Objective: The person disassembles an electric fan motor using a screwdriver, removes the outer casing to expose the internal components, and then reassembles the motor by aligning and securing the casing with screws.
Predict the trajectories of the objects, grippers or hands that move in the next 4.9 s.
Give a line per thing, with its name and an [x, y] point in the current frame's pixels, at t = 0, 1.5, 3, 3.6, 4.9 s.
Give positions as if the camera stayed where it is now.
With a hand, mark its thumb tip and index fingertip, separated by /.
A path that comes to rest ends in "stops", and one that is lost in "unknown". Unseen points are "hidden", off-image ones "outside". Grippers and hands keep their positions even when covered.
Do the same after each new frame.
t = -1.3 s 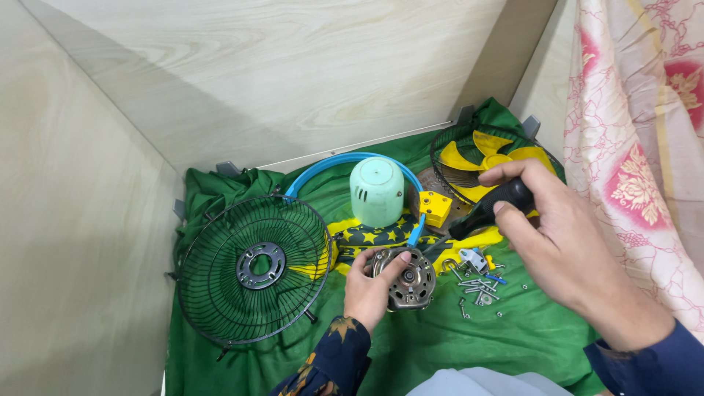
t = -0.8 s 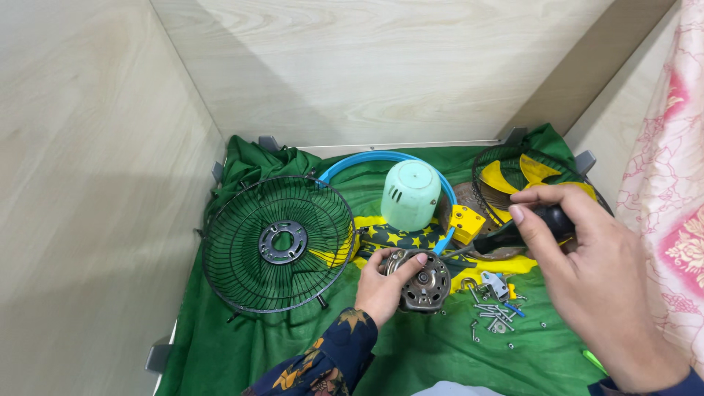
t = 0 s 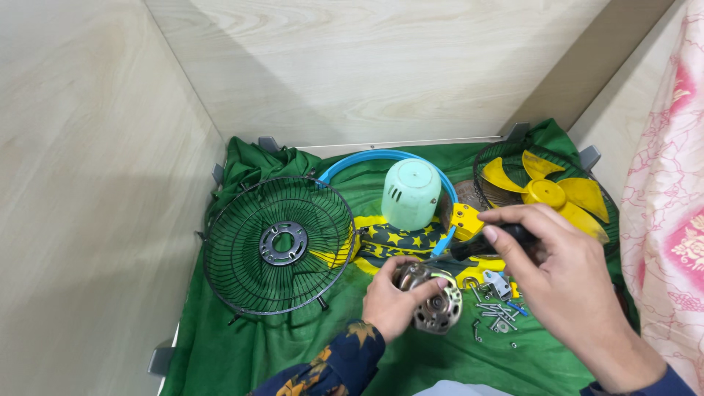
black-handled screwdriver: [479, 245] [440, 251] [444, 252] [488, 289] [420, 236]
metal fan motor body with copper coils: [425, 294] [402, 290] [410, 288] [444, 249] [403, 254]
perforated metal motor end cap: [436, 304] [405, 286] [417, 285] [476, 236] [400, 273]
mint green plastic motor cover: [411, 194] [411, 194] [392, 187] [329, 223] [392, 293]
left hand: [441, 285]/[413, 266] [400, 263]/[391, 259] [417, 192]/[374, 156] [284, 221]/[328, 219] [358, 275]/[418, 304]
right hand: [491, 235]/[492, 219] [411, 276]/[425, 280] [428, 274]/[417, 269] [496, 223]/[459, 221] [400, 289]/[421, 231]

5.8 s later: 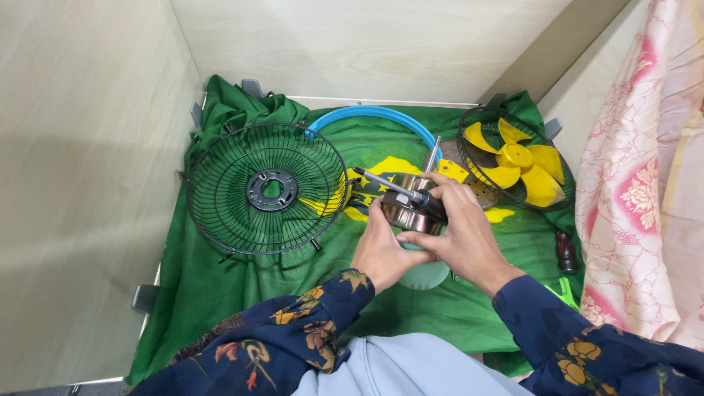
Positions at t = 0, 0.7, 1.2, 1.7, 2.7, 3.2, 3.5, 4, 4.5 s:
black-handled screwdriver: [418, 199] [426, 213] [427, 230] [487, 162] [513, 149] [505, 154] [503, 154] [495, 146] [532, 132]
metal fan motor body with copper coils: [415, 198] [426, 202] [422, 214] [429, 224] [437, 216] [437, 223] [440, 223] [433, 218] [439, 208]
perforated metal motor end cap: [411, 218] [421, 226] [417, 241] [417, 242] hidden hidden hidden hidden hidden
mint green plastic motor cover: [424, 271] [424, 271] [424, 271] [424, 271] [418, 261] [415, 262] [418, 255] [409, 243] [413, 237]
left hand: [440, 258]/[380, 193] [436, 254]/[396, 177] [433, 257]/[410, 190] [442, 262]/[413, 194] [425, 271]/[414, 174] [421, 273]/[409, 179] [435, 271]/[405, 168] [434, 262]/[380, 175] [435, 264]/[387, 182]
right hand: [404, 241]/[432, 202] [414, 246]/[444, 214] [420, 251]/[443, 225] [444, 191]/[459, 197] [453, 185]/[481, 185] [447, 189]/[475, 190] [446, 186]/[474, 188] [441, 180]/[467, 183] [465, 158]/[493, 165]

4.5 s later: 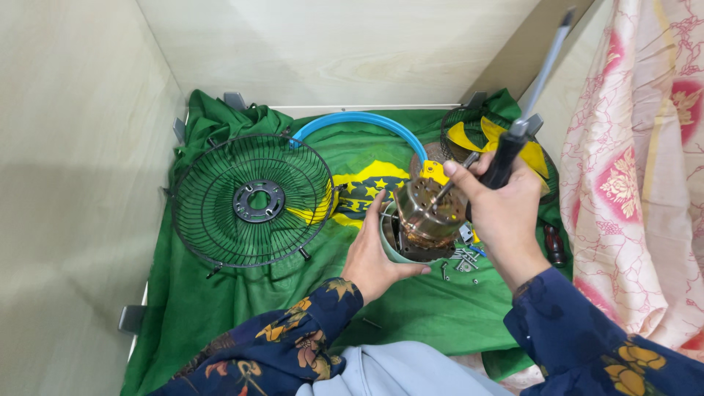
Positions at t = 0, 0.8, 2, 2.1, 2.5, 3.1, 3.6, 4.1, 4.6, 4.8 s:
black-handled screwdriver: [515, 135] [453, 149] [489, 194] [488, 196] [448, 210] [442, 232] [437, 220] [431, 216] [447, 206] [463, 202]
metal fan motor body with copper coils: [428, 215] [415, 222] [435, 214] [435, 217] [397, 222] [399, 234] [398, 241] [398, 238] [400, 244] [407, 236]
mint green plastic motor cover: [404, 244] [394, 249] [406, 242] [405, 245] [371, 252] [356, 253] [356, 250] [354, 249] [338, 254] [336, 252]
left hand: [426, 270]/[375, 189] [421, 269]/[373, 193] [431, 261]/[394, 185] [430, 263]/[395, 186] [387, 267]/[363, 191] [383, 267]/[372, 203] [380, 262]/[378, 207] [379, 259]/[377, 203] [368, 249]/[348, 203] [363, 235]/[335, 199]
right hand: [451, 163]/[478, 169] [417, 189]/[444, 188] [440, 241]/[462, 214] [440, 243]/[456, 216] [402, 251]/[410, 226] [400, 259]/[411, 247] [392, 245]/[415, 237] [389, 255]/[419, 232] [414, 235]/[430, 229] [426, 227]/[442, 222]

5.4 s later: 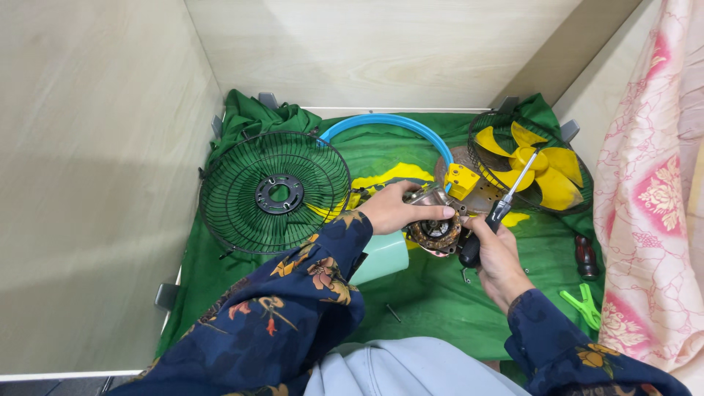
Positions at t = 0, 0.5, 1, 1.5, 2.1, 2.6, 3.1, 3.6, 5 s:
black-handled screwdriver: [500, 208] [500, 209] [495, 207] [502, 220] [493, 216] [507, 198] [507, 175] [517, 159] [494, 199]
metal fan motor body with copper coils: [437, 228] [436, 225] [431, 223] [451, 225] [455, 221] [459, 204] [460, 198] [457, 186] [450, 218]
perforated metal motor end cap: [429, 199] [426, 190] [417, 167] [428, 189] [437, 207] [432, 179] [429, 180] [425, 181] [434, 204]
left hand: [446, 214]/[418, 187] [446, 201]/[421, 183] [433, 166]/[414, 159] [457, 218]/[412, 165] [445, 251]/[428, 177] [454, 215]/[428, 158] [456, 209]/[418, 162] [452, 184]/[434, 168] [445, 243]/[426, 152]
right hand: [469, 220]/[467, 221] [469, 217]/[468, 216] [465, 214]/[461, 214] [479, 212]/[471, 211] [465, 213]/[461, 212] [484, 195]/[469, 188] [477, 190]/[476, 188] [469, 202]/[487, 186] [461, 231]/[470, 219]

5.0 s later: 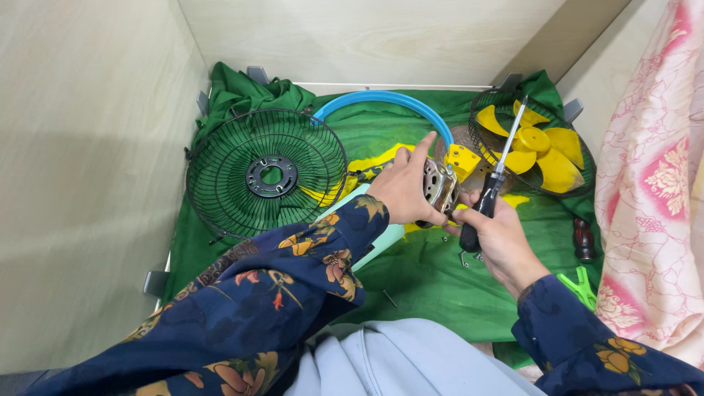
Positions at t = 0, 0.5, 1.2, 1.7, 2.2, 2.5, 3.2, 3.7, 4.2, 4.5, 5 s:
black-handled screwdriver: [495, 180] [473, 192] [484, 198] [476, 207] [489, 220] [503, 238] [501, 221] [481, 209] [485, 199] [493, 207] [496, 209]
metal fan motor body with copper coils: [449, 199] [442, 212] [447, 207] [444, 214] [445, 211] [481, 215] [470, 201] [433, 206] [438, 206] [444, 214] [452, 215]
perforated metal motor end cap: [435, 185] [428, 206] [445, 178] [453, 172] [454, 151] [417, 173] [424, 145] [415, 144] [418, 146] [424, 164] [421, 177]
left hand: [444, 225]/[426, 131] [418, 250]/[438, 146] [448, 225]/[424, 149] [464, 201]/[433, 147] [438, 131]/[452, 153] [394, 150]/[432, 191] [425, 144]/[416, 154] [411, 149]/[425, 161] [413, 153]/[427, 156] [425, 169]/[440, 172] [427, 185]/[428, 180]
right hand: [460, 213]/[470, 201] [450, 191]/[437, 195] [473, 194]/[455, 197] [482, 205]/[445, 198] [476, 209]/[464, 207] [520, 219]/[480, 222] [507, 202]/[476, 201] [457, 213]/[445, 208] [432, 242]/[470, 216] [438, 244]/[478, 217] [442, 238]/[484, 225]

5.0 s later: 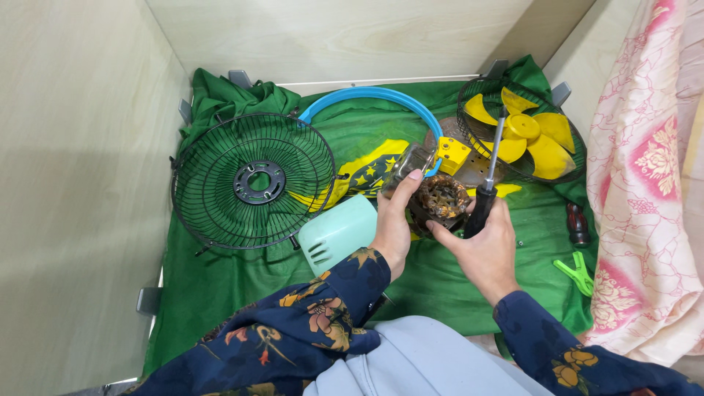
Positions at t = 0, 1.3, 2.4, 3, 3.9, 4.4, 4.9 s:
black-handled screwdriver: [485, 194] [503, 177] [508, 193] [480, 131] [512, 88] [505, 100] [475, 115]
metal fan motor body with copper coils: [441, 204] [436, 193] [438, 176] [434, 200] [426, 188] [424, 198] [424, 190]
perforated metal motor end cap: [408, 167] [383, 161] [391, 134] [436, 138] [434, 142] [432, 170] [435, 168]
left hand: [414, 175]/[415, 169] [393, 154]/[389, 174] [384, 137]/[415, 134] [398, 135]/[458, 162] [381, 133]/[439, 158] [379, 132]/[435, 153] [371, 136]/[408, 146]
right hand: [433, 227]/[474, 210] [439, 211]/[472, 205] [483, 172]/[480, 167] [483, 109]/[461, 137] [464, 158]/[484, 127] [451, 179]/[474, 146] [425, 198]/[474, 159]

